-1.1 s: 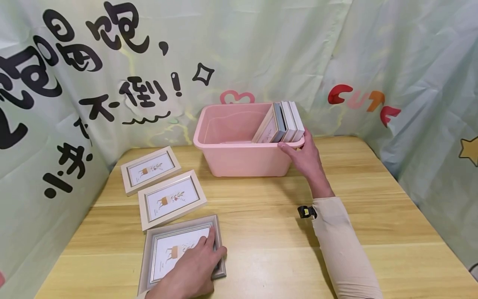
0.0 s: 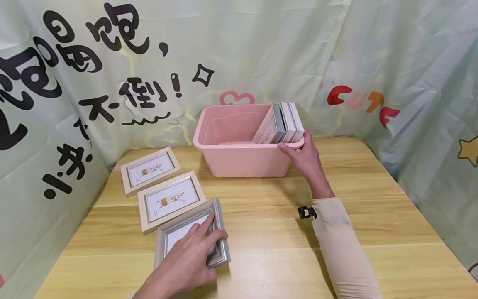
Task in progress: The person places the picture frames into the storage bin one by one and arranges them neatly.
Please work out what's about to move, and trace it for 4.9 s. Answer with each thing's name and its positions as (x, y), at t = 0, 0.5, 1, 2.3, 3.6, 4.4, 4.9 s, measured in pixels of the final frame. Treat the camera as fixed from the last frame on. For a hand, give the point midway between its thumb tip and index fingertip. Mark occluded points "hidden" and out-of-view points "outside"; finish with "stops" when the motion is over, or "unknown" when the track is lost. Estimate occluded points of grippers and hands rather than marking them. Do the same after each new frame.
gray picture frame: (191, 239) (197, 234) (200, 224) (180, 223) (183, 211) (194, 171) (199, 146)
left hand: (221, 255) (222, 251) (209, 242) (183, 205) (183, 179) (195, 131) (200, 101)

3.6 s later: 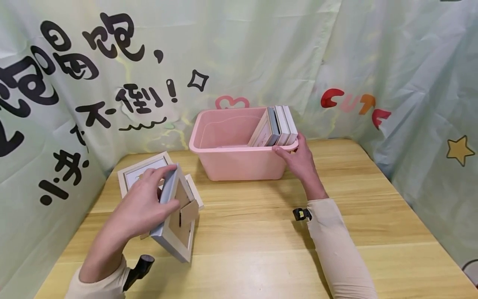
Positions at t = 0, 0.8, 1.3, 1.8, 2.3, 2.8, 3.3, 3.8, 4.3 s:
gray picture frame: (178, 213) (188, 174) (193, 150) (197, 130) (212, 111) (220, 106) (227, 109) (233, 119) (236, 126)
left hand: (178, 182) (188, 135) (193, 106) (198, 81) (213, 62) (221, 58) (227, 65) (234, 79) (240, 90)

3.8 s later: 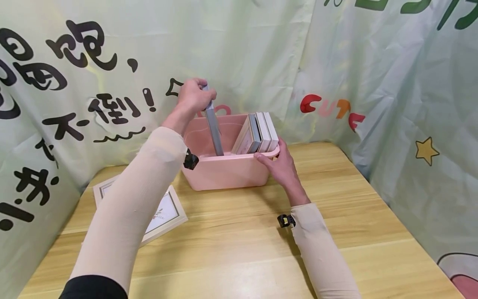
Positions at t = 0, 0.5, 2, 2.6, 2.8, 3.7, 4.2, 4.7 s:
gray picture frame: (214, 126) (217, 133) (227, 137) (231, 139) (232, 140) (243, 140) stops
left hand: (213, 86) (219, 97) (233, 116) (237, 120) (238, 119) (251, 125) (248, 115) (246, 114)

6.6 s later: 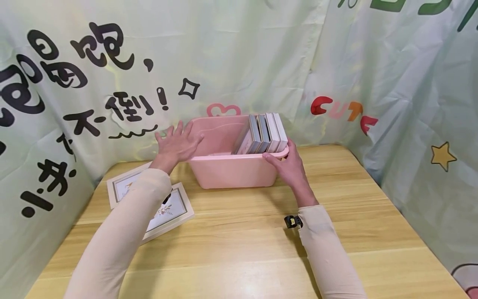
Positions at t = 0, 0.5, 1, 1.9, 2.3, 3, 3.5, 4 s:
left hand: (200, 125) (187, 129) (177, 136) (183, 159) (188, 170) (200, 193) (196, 206) (191, 211)

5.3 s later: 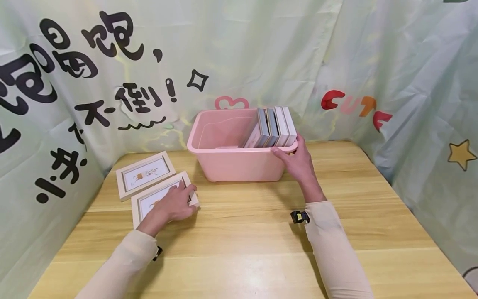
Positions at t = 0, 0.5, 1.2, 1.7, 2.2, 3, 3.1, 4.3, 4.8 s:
light wood picture frame: (164, 202) (162, 198) (163, 193) (166, 191) (164, 185) (155, 184) stops
left hand: (198, 199) (193, 192) (189, 184) (183, 179) (172, 172) (155, 170) (152, 169) (148, 157) (150, 157)

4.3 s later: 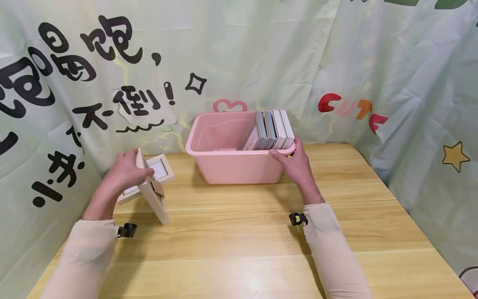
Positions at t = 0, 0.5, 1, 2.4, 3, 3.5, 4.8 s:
light wood picture frame: (152, 188) (152, 188) (153, 189) (156, 143) (165, 126) (180, 119) (204, 110)
left hand: (147, 159) (148, 160) (151, 157) (151, 106) (157, 87) (172, 81) (201, 70)

